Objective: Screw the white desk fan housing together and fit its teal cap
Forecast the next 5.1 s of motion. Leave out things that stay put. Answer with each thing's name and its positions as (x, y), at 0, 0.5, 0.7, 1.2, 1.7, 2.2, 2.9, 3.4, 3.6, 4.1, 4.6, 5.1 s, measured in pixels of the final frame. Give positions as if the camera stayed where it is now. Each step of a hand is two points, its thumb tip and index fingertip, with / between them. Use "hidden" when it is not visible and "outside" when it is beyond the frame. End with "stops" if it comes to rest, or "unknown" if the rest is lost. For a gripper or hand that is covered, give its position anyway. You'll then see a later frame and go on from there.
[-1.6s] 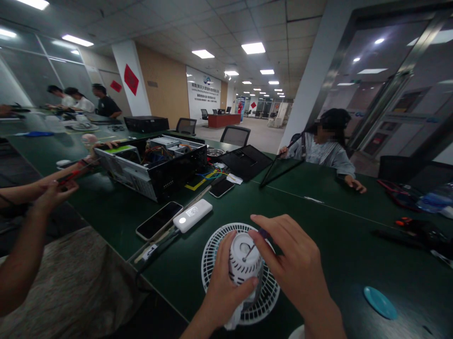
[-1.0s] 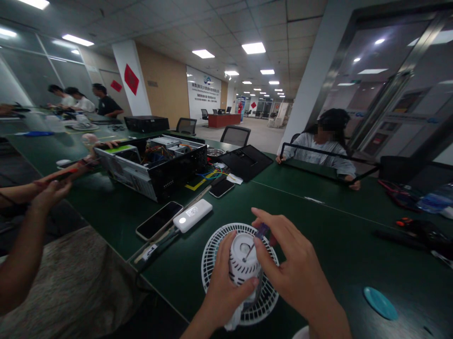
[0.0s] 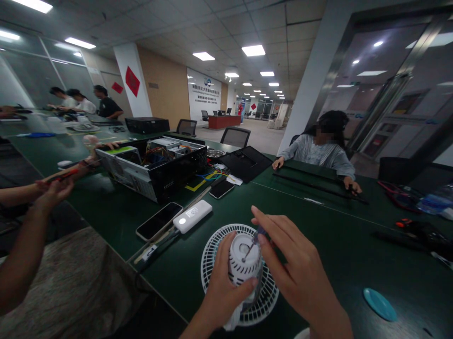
right hand: (261, 236)/(248, 211) (258, 235)/(245, 216) (255, 232)/(248, 219) (256, 232)/(246, 214) (258, 234)/(247, 215) (256, 232)/(250, 219) (257, 232)/(250, 219) (261, 236)/(245, 219) (257, 232)/(251, 223) (257, 232)/(244, 213) (255, 231)/(246, 219) (255, 233)/(246, 223)

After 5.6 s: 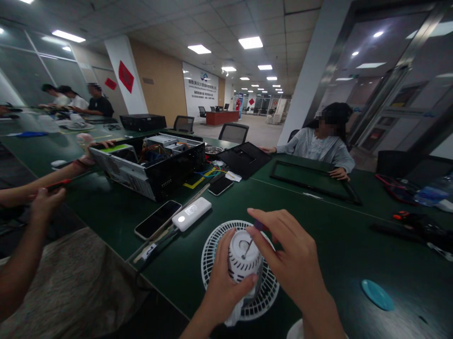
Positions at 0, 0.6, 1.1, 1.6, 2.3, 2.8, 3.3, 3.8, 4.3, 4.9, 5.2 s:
small purple-handled screwdriver: (256, 231) (257, 231) (265, 232) (273, 230) (289, 243) stops
round teal cap: (377, 295) (377, 295) (377, 295) (377, 295) (377, 295) (376, 293) (332, 251) (239, 260) (238, 257) (237, 258) (237, 261)
right hand: (256, 228)/(247, 213) (255, 231)/(248, 210) (259, 221)/(262, 228) (268, 216)/(271, 222) (305, 233)/(307, 233) (360, 265)/(362, 264) (308, 231)/(305, 229) (247, 242)/(234, 243) (246, 246)/(235, 249) (243, 245)/(233, 242) (240, 240)/(238, 236)

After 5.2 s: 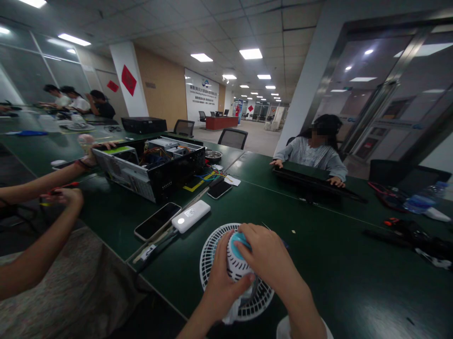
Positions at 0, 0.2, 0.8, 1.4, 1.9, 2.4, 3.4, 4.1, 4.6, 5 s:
right hand: (238, 240)/(236, 237) (239, 237)/(240, 235) (249, 240)/(237, 238) (247, 248)/(235, 246) (243, 237)/(236, 232) (241, 246)/(234, 245) (250, 243)/(235, 241) (248, 249)/(237, 242) (241, 238)/(238, 228) (249, 245)/(236, 241)

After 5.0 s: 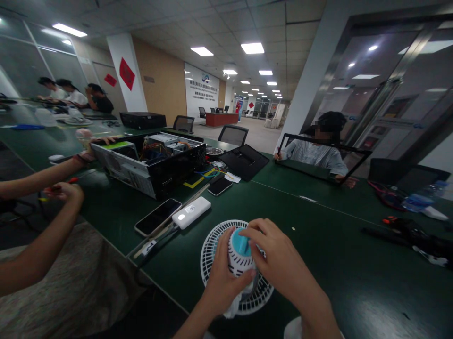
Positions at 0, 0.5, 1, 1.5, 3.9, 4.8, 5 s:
white desk fan: (239, 266) (239, 266) (240, 267) (240, 267) (239, 269) (393, 286) (385, 278)
round teal cap: (241, 241) (241, 242) (242, 241) (243, 241) (247, 244) (377, 307) (403, 319)
left hand: (254, 268)/(234, 229) (253, 267)/(234, 229) (253, 269)/(235, 229) (253, 267)/(234, 229) (220, 249)/(214, 243) (378, 285)/(369, 251) (405, 288)/(398, 268)
right hand: (251, 241)/(237, 237) (242, 236)/(239, 233) (245, 229)/(241, 224) (249, 244)/(237, 248) (252, 247)/(246, 242) (449, 325)/(432, 322) unknown

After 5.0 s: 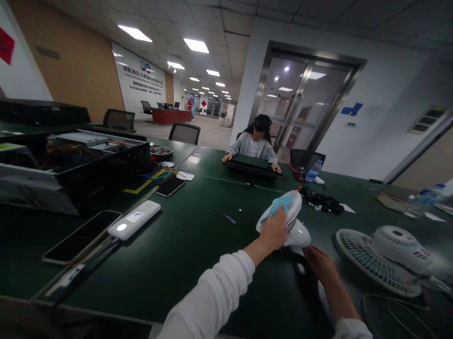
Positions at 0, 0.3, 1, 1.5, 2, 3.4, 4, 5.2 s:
white desk fan: (285, 223) (287, 215) (283, 210) (207, 246) (194, 252) stops
round teal cap: (294, 244) (312, 247) (315, 250) (269, 243) (264, 239) stops
left hand: (295, 225)/(292, 215) (297, 225)/(297, 215) (288, 213)/(287, 202) (191, 232)/(189, 232) (177, 240)/(171, 222) (208, 247)/(198, 218) stops

